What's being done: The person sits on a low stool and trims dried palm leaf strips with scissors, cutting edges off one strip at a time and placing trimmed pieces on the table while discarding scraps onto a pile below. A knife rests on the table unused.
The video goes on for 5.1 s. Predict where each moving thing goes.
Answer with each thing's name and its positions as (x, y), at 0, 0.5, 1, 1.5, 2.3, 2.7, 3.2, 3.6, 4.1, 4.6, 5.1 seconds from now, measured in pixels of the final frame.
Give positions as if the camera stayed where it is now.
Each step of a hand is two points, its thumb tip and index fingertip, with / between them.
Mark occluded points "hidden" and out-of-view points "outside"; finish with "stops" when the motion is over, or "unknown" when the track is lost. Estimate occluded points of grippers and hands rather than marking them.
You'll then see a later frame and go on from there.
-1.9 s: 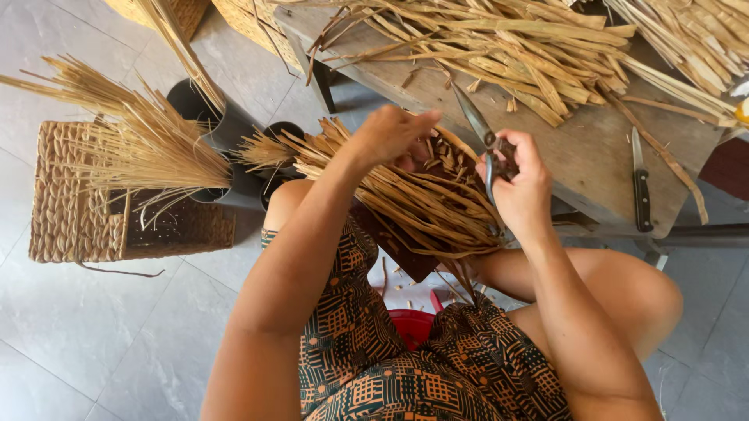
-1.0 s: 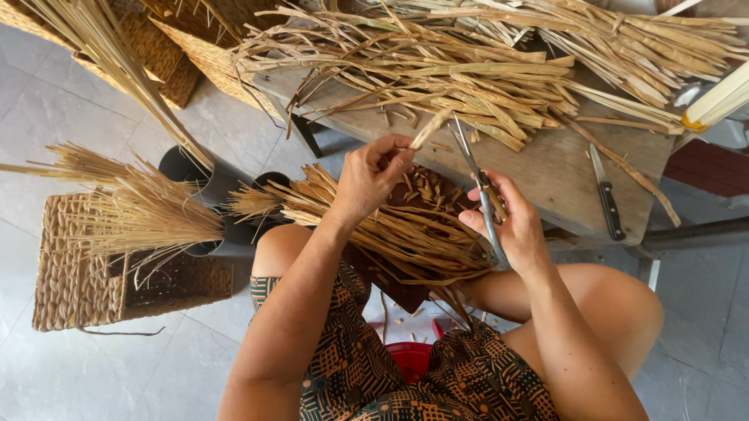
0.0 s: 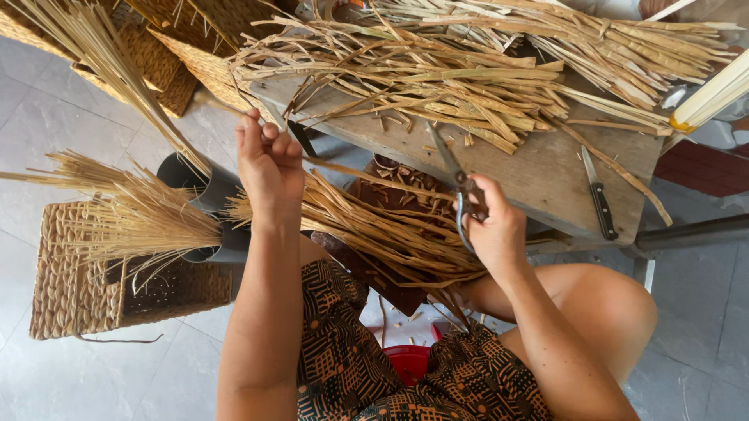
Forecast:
metal scissors: (460, 181) (395, 265) (460, 192) (454, 199) (656, 159) (576, 110) (614, 54) (576, 104) (386, 203) (422, 188) (448, 191)
dried palm leaf strip: (351, 173) (400, 201) (359, 154) (387, 157) (483, 145) (464, 75) (504, 20) (489, 60) stops
dried palm leaf strip: hidden hidden hidden hidden hidden hidden hidden hidden (360, 204) (369, 187) (397, 181)
left hand: (247, 112)/(257, 113) (415, 164)/(437, 161) (378, 142)/(391, 138) (396, 157)/(397, 153) (344, 135)/(348, 126) (303, 82)/(229, 57) (295, 91)/(273, 65) (291, 90)/(273, 70) (290, 94)/(282, 80) (328, 118)/(326, 116) (397, 191)/(387, 203)
right hand: (455, 201)/(469, 178) (417, 259)/(403, 240) (434, 221)/(449, 189) (436, 215)/(439, 198) (605, 157)/(640, 146) (547, 88)/(565, 90) (584, 36)/(590, 36) (560, 99)/(569, 94) (382, 224)/(389, 201) (422, 204)/(432, 183) (429, 211)/(442, 187)

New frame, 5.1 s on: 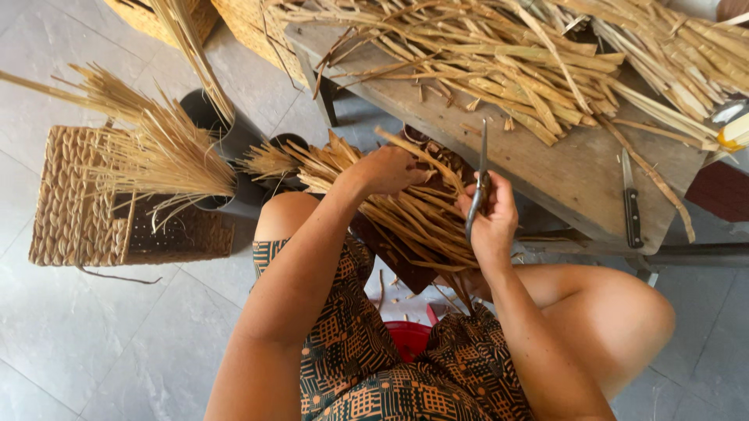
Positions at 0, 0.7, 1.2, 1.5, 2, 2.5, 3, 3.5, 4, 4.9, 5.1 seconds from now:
metal scissors: (482, 179) (484, 187) (493, 194) (496, 194) (439, 206) (438, 263) (463, 220) (482, 209) (521, 201) (677, 118) (518, 153)
dried palm leaf strip: (431, 161) (431, 130) (452, 167) (443, 164) (396, 158) (428, 275) (407, 206) (417, 184) (459, 207) hidden hidden
left hand: (429, 172)/(415, 182) (440, 125)/(441, 122) (464, 169)/(464, 161) (458, 164)/(451, 165) (315, 68)/(335, 72) (414, 157)/(424, 168) (447, 165)/(459, 163) (449, 185)/(452, 183) (455, 211)/(453, 199) (354, 49)/(305, 9) (373, 67)/(349, 42)
right hand: (459, 197)/(477, 174) (456, 215)/(477, 179) (477, 224)/(484, 193) (477, 213)/(481, 194) (432, 231)/(443, 200) (453, 252)/(461, 233) (452, 234)/(473, 207) (462, 224)/(470, 203) (470, 223)/(502, 195) (654, 99)/(683, 100) (496, 166)/(513, 151)

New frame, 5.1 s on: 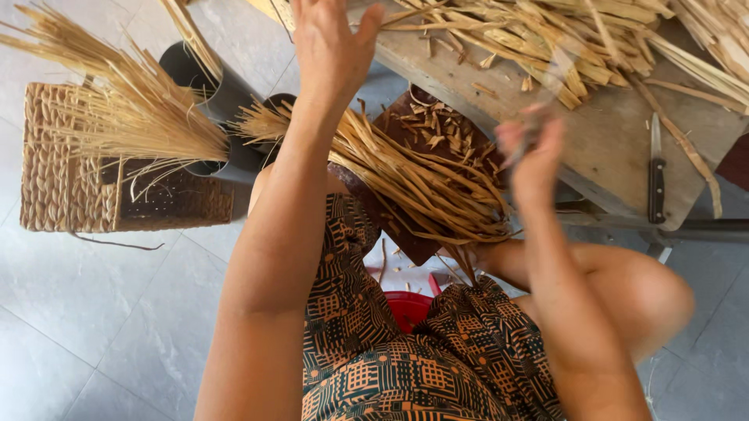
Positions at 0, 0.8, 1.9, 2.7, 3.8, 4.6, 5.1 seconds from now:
metal scissors: (536, 117) (479, 174) (599, 148) (515, 171) (420, 234) (513, 166) (533, 148)
dried palm leaf strip: hidden (443, 154) (480, 200) (450, 145) (447, 191) (414, 165) (494, 168)
left hand: (376, 13)/outside (438, 107)/(427, 127) (515, 175)/(515, 170) (472, 134)/(471, 133) (477, 133)/(491, 132) (443, 155)/(438, 154) (470, 184)/(498, 127)
right hand: (510, 131)/(531, 114) (463, 189)/(487, 165) (538, 165)/(577, 138) (491, 194)/(500, 163) (435, 230)/(432, 209) (490, 184)/(495, 164) (484, 175)/(515, 139)

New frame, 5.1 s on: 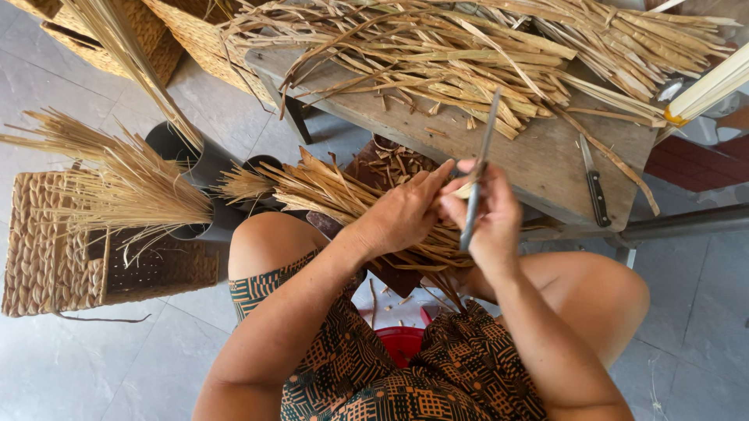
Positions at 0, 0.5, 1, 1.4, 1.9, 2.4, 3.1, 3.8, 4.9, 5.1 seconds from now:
metal scissors: (479, 172) (629, 55) (706, 342) (568, 415) (723, 217) (531, 116) (437, 179) (435, 197) (418, 199) (412, 201)
dried palm leaf strip: (451, 193) (550, 19) hidden hidden hidden hidden hidden hidden hidden hidden
thin dried palm leaf strip: hidden hidden hidden hidden hidden (347, 197) (354, 165) (364, 199) (403, 215) (402, 237)
left hand: (434, 210)/(448, 159) (306, 62)/(248, 7) (343, 106)/(337, 90) (334, 113)/(328, 99) (332, 118)/(325, 106) (343, 176)/(350, 165) (349, 156)/(345, 143) (370, 193)/(369, 178) (354, 176)/(355, 175) (414, 223)/(421, 222)
right hand: (443, 200)/(462, 166) (600, 37)/(633, 28) (627, 317)/(664, 317) (556, 420)/(580, 411) (667, 228)/(722, 204) (527, 148)/(538, 113) (432, 210)/(437, 175) (428, 220)/(423, 199) (434, 207)/(428, 184) (429, 210)/(425, 185)

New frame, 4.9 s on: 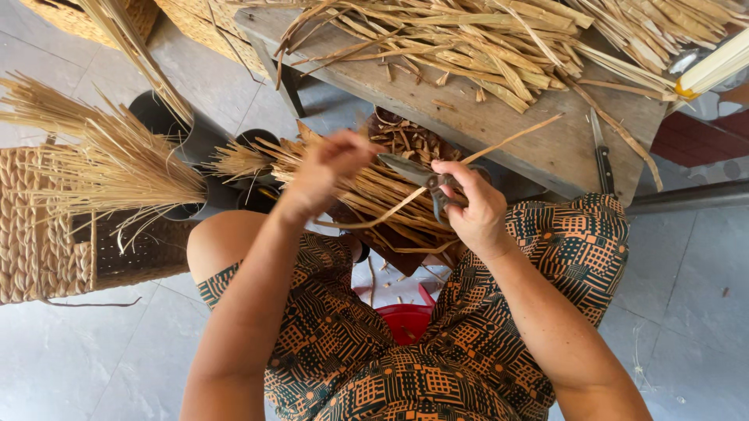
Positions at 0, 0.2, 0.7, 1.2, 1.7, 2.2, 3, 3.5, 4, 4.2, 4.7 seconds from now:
metal scissors: (431, 179) (423, 181) (473, 171) (461, 173) (453, 168) (547, 114) (619, 62) (570, 68) (478, 102) (443, 119) (535, 87)
thin dried palm leaf strip: (415, 195) (413, 218) (350, 173) (330, 195) (405, 204) (454, 166) hidden hidden hidden hidden hidden
wide dried palm leaf strip: hidden hidden hidden hidden hidden hidden (364, 161) (364, 137) (383, 87) (410, 89) (463, 129)
left hand: (364, 155)/(364, 155) (425, 204)/(431, 202) (357, 158)/(357, 157) (346, 174)/(350, 172) (411, 198)/(411, 194) (412, 184)/(420, 176) (337, 124)/(313, 120) (344, 115)/(338, 117) (361, 68)/(366, 68) (400, 87)/(410, 86) (452, 136)/(461, 126)
right hand: (445, 187)/(442, 163) (440, 191)/(438, 165) (459, 182)/(456, 169) (446, 184)/(448, 180) (427, 193)/(437, 162) (502, 147)/(522, 121) (584, 68)/(600, 59) (539, 84)/(551, 67) (460, 133)/(465, 104) (434, 152)/(436, 118) (484, 128)/(504, 88)

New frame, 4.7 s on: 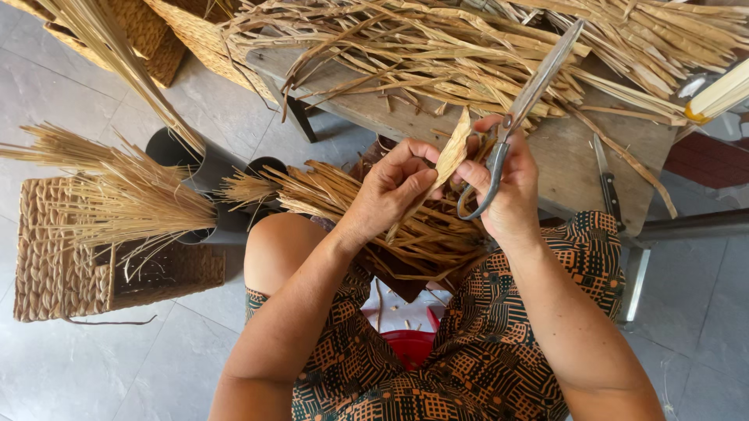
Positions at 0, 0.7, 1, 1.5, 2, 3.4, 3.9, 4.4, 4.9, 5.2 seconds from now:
metal scissors: (509, 126) (476, 147) (464, 156) (484, 136) (490, 130) (436, 164) (446, 163) (367, 256) (481, 154) (475, 166)
wide dried palm leaf strip: (442, 166) (441, 164) (437, 166) (430, 165) (440, 164) (397, 181) (311, 167) (391, 233) (350, 207) (344, 216)
left hand: (433, 172)/(442, 162) (430, 169)/(430, 162) (430, 174)/(424, 172) (425, 164)/(417, 162) (434, 169)/(436, 167) (396, 149)/(397, 153) (149, 123)/(172, 123) (398, 161)/(418, 161) (375, 158)/(392, 155) (373, 181)/(388, 182)
right hand: (461, 166)/(480, 127) (444, 169)/(464, 138) (440, 174)/(458, 144) (440, 171)/(464, 133) (445, 164)/(468, 129) (408, 202)/(421, 167) (452, 191)/(457, 158) (397, 248)/(379, 227) (459, 193)/(477, 153) (462, 198)/(467, 171)

